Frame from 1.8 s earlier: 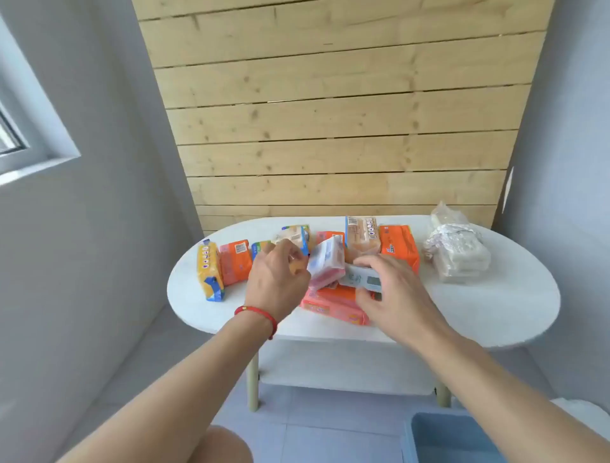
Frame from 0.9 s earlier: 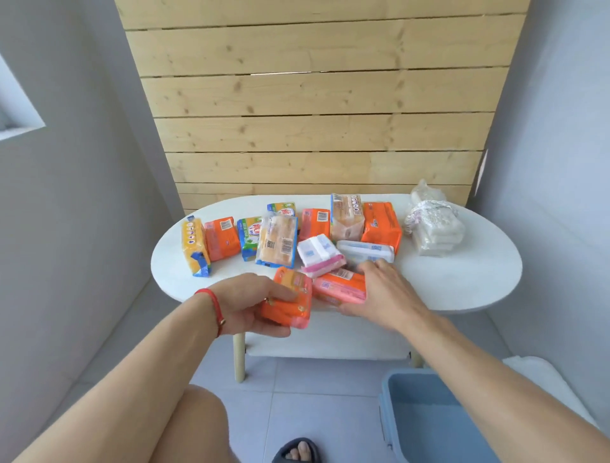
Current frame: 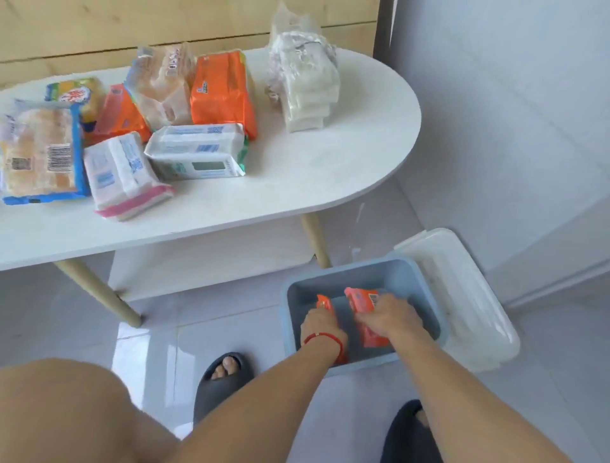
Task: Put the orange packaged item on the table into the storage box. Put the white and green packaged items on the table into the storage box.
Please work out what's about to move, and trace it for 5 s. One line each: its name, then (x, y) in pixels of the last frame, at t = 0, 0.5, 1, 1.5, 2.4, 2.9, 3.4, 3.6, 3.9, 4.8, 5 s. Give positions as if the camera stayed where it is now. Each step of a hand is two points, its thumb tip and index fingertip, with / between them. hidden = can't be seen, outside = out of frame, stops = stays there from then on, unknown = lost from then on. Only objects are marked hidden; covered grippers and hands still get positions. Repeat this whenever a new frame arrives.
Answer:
small orange soap pack: (327, 315) (311, 327) (303, 341) (303, 341) (303, 341) (303, 341) (303, 341) (303, 341) hidden hidden hidden
small orange soap pack: (367, 315) (352, 328) (340, 337) (332, 354) (329, 362) (326, 368) stops
white and pink soap pack: (125, 176) (125, 176) (125, 176) (125, 176) (118, 174) (176, 203) (355, 285) (375, 321) (364, 323) (359, 330) (358, 331)
white and green soap pack: (197, 151) (197, 151) (197, 151) (197, 151) (197, 151) (197, 151) (221, 156) (220, 164) (338, 331) (307, 338) (315, 342)
beige soap pack with blue edge: (42, 153) (42, 153) (42, 153) (42, 153) (59, 161) (95, 190) (98, 183) stops
left hand: (340, 331)/(322, 315) (331, 337)/(322, 327) (317, 370)/(321, 381) (297, 361)/(308, 364) (39, 172)/(39, 171) (79, 199)/(69, 216) (229, 185)/(200, 137) (233, 194)/(198, 146) (357, 340)/(321, 319) (322, 336)/(294, 332) (281, 339)/(277, 322)
right hand: (353, 312)/(374, 308) (358, 327)/(362, 311) (315, 347)/(301, 322) (340, 329)/(313, 326) (115, 220)/(120, 186) (176, 237)/(186, 173) (363, 292)/(350, 262) (378, 325)/(390, 327) (361, 332)/(377, 317) (302, 316)/(302, 321) (313, 332)/(310, 329)

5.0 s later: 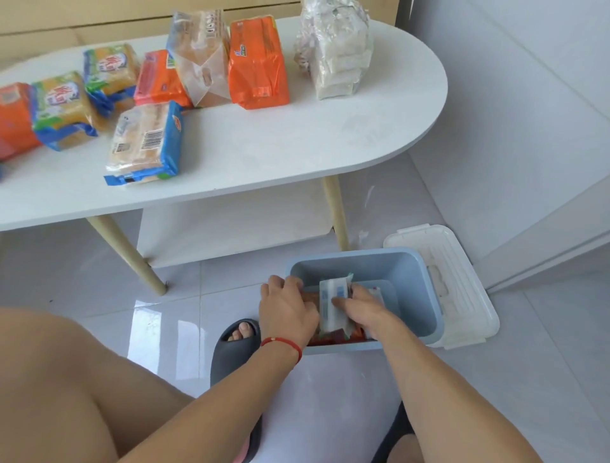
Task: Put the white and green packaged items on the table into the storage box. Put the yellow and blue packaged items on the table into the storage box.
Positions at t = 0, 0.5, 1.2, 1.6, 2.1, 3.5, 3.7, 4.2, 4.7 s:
white and pink soap pack: (375, 298) (369, 312) (375, 307) (369, 325) (369, 325) (369, 325) (369, 325) hidden hidden
white and green soap pack: (335, 305) (313, 314) stops
yellow and blue soap pack: outside outside outside outside outside (341, 301) (346, 303) (341, 318) (336, 322)
yellow and blue soap pack: (64, 110) (64, 110) (64, 110) (64, 110) (64, 110) (386, 307) (375, 290) (373, 312) (367, 320)
left hand: (304, 300)/(299, 286) (291, 305)/(284, 286) (293, 302)/(284, 282) (79, 186)/(89, 163) outside (334, 302)/(326, 288) (355, 310)/(347, 301) (326, 326)/(322, 293) (332, 336)/(332, 295)
right hand: (332, 298)/(328, 296) (364, 306)/(375, 282) (334, 309)/(342, 288) (192, 226)/(180, 232) (67, 172)/(39, 144) (383, 310)/(397, 306) (364, 305)/(388, 279) (373, 324)/(382, 293) (351, 338)/(363, 299)

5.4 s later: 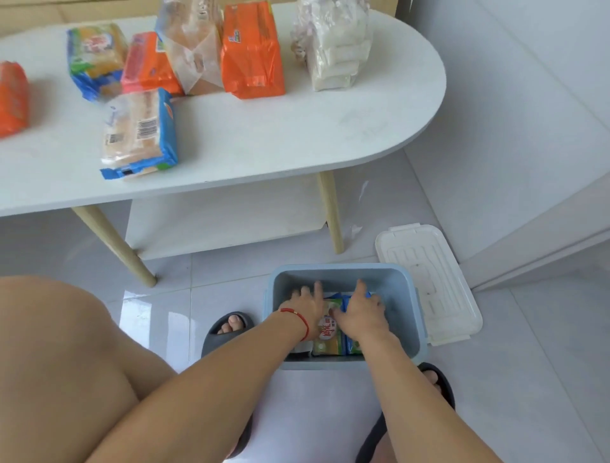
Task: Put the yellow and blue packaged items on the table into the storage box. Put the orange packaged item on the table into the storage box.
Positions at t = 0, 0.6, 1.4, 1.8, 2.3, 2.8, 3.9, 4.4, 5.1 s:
yellow and blue soap pack: (97, 59) (97, 59) (72, 71) (78, 82) stops
small orange soap pack: (12, 98) (12, 98) (12, 98) outside (202, 273) (276, 327) (353, 290) (356, 286) (361, 291)
small orange soap pack: (150, 64) (150, 64) (113, 54) (126, 56) (357, 293) (309, 288) (297, 287) (306, 292) (306, 292)
left hand: (320, 329)/(317, 281) (61, 67)/(73, 59) (86, 86)/(52, 71) outside (138, 259)/(160, 279) (254, 314)/(265, 325) (326, 282)/(323, 285) (322, 316)/(304, 296) (321, 325)/(309, 294)
right hand: (333, 311)/(361, 283) (146, 95)/(138, 95) (122, 77)/(135, 36) (106, 69)/(145, 41) (354, 299)/(348, 280) (343, 311)/(319, 281) (359, 300)/(358, 276) (377, 307)/(375, 280) (361, 326)/(356, 282)

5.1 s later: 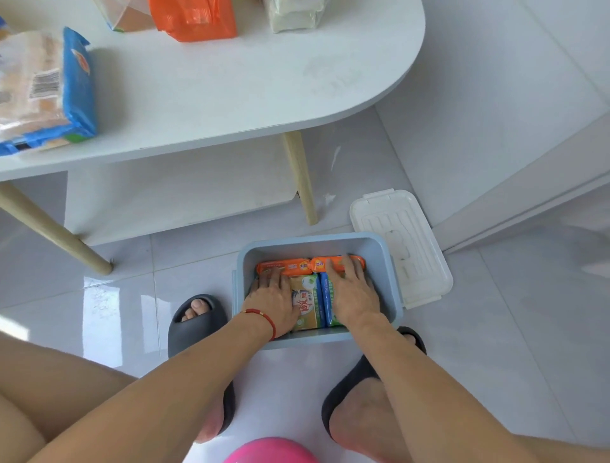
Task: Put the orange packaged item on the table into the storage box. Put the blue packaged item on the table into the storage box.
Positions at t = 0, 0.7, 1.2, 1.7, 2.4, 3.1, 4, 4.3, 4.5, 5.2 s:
beige soap pack with blue edge: (44, 92) (44, 92) (44, 92) (86, 110) (309, 249) (361, 290) (363, 305) (362, 304) (363, 303) (365, 317)
left hand: (298, 301)/(284, 270) (292, 314)/(294, 280) (39, 172)/(87, 167) (26, 125)/(43, 106) (307, 264)/(302, 254) (370, 304)/(355, 297) (362, 286)/(350, 279) (358, 278)/(346, 267) (355, 288)/(354, 275) (299, 269)/(311, 269)
right hand: (338, 298)/(332, 254) (331, 304)/(339, 294) (175, 191)/(136, 187) (79, 107)/(103, 122) (323, 249)/(315, 250) (394, 285)/(387, 273) (388, 288)/(380, 277) (386, 287)/(377, 275) (388, 285)/(378, 276) (354, 242)/(342, 233)

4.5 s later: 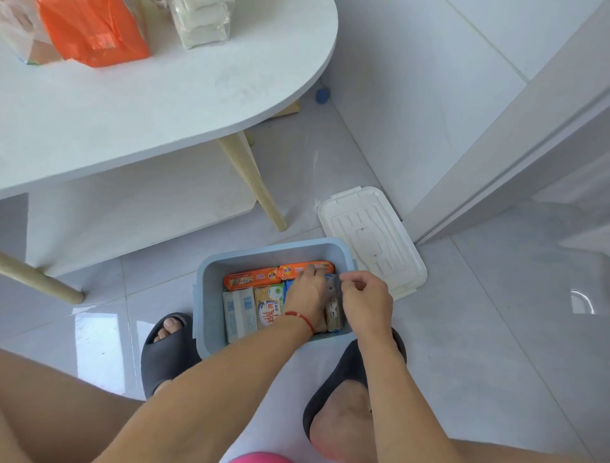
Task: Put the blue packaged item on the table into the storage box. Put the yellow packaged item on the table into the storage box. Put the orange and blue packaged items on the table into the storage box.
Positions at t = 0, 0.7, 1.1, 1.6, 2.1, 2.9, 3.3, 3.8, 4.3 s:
yellow and blue soap pack: outside outside outside outside (23, 118) (323, 285) (327, 287) (318, 290) (318, 290)
beige soap pack with blue edge: (333, 304) (329, 322) stops
large clear beige soap pack: (25, 31) (25, 31) (25, 31) (25, 31) (25, 31) (25, 31) (25, 31) (25, 31) outside
left hand: (325, 289)/(324, 276) (251, 277)/(266, 276) outside outside (44, 193)/(40, 157) (334, 307)/(338, 298) (322, 300)/(306, 261) (250, 261)/(264, 242) outside
right hand: (350, 283)/(340, 274) (300, 243)/(287, 236) (45, 44)/outside (63, 47)/outside (170, 127)/(158, 130) (387, 218)/(373, 222) (355, 219)/(340, 223) (289, 179)/(276, 192) (119, 68)/outside

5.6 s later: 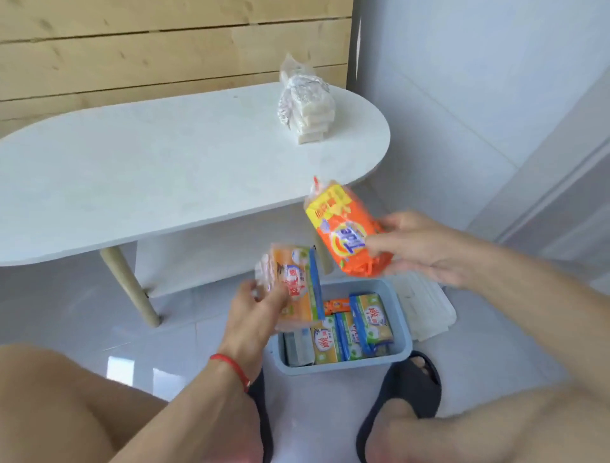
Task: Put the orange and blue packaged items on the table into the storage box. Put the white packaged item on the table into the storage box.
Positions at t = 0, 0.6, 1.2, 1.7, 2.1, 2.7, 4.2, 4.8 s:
large clear beige soap pack: (291, 286) (300, 316) (297, 315) (297, 325) stops
large orange Tide soap pack: (347, 230) (330, 320) (329, 329) stops
clear bag of white soap bars: (306, 103) (306, 103) (306, 103) (306, 103) (303, 101) (368, 174) (375, 317) (359, 315)
left hand: (291, 287)/(277, 281) (308, 330)/(295, 315) (308, 328)/(304, 312) (292, 147)/(299, 147) (280, 156)/(276, 143) (349, 178)/(330, 156) (379, 346)/(382, 301) (366, 344)/(365, 294)
right hand: (367, 258)/(352, 246) (324, 340)/(339, 319) (345, 325)/(332, 305) (334, 146)/(326, 128) (297, 122)/(323, 95) (366, 206)/(389, 163) (379, 322)/(380, 327) (384, 333)/(369, 301)

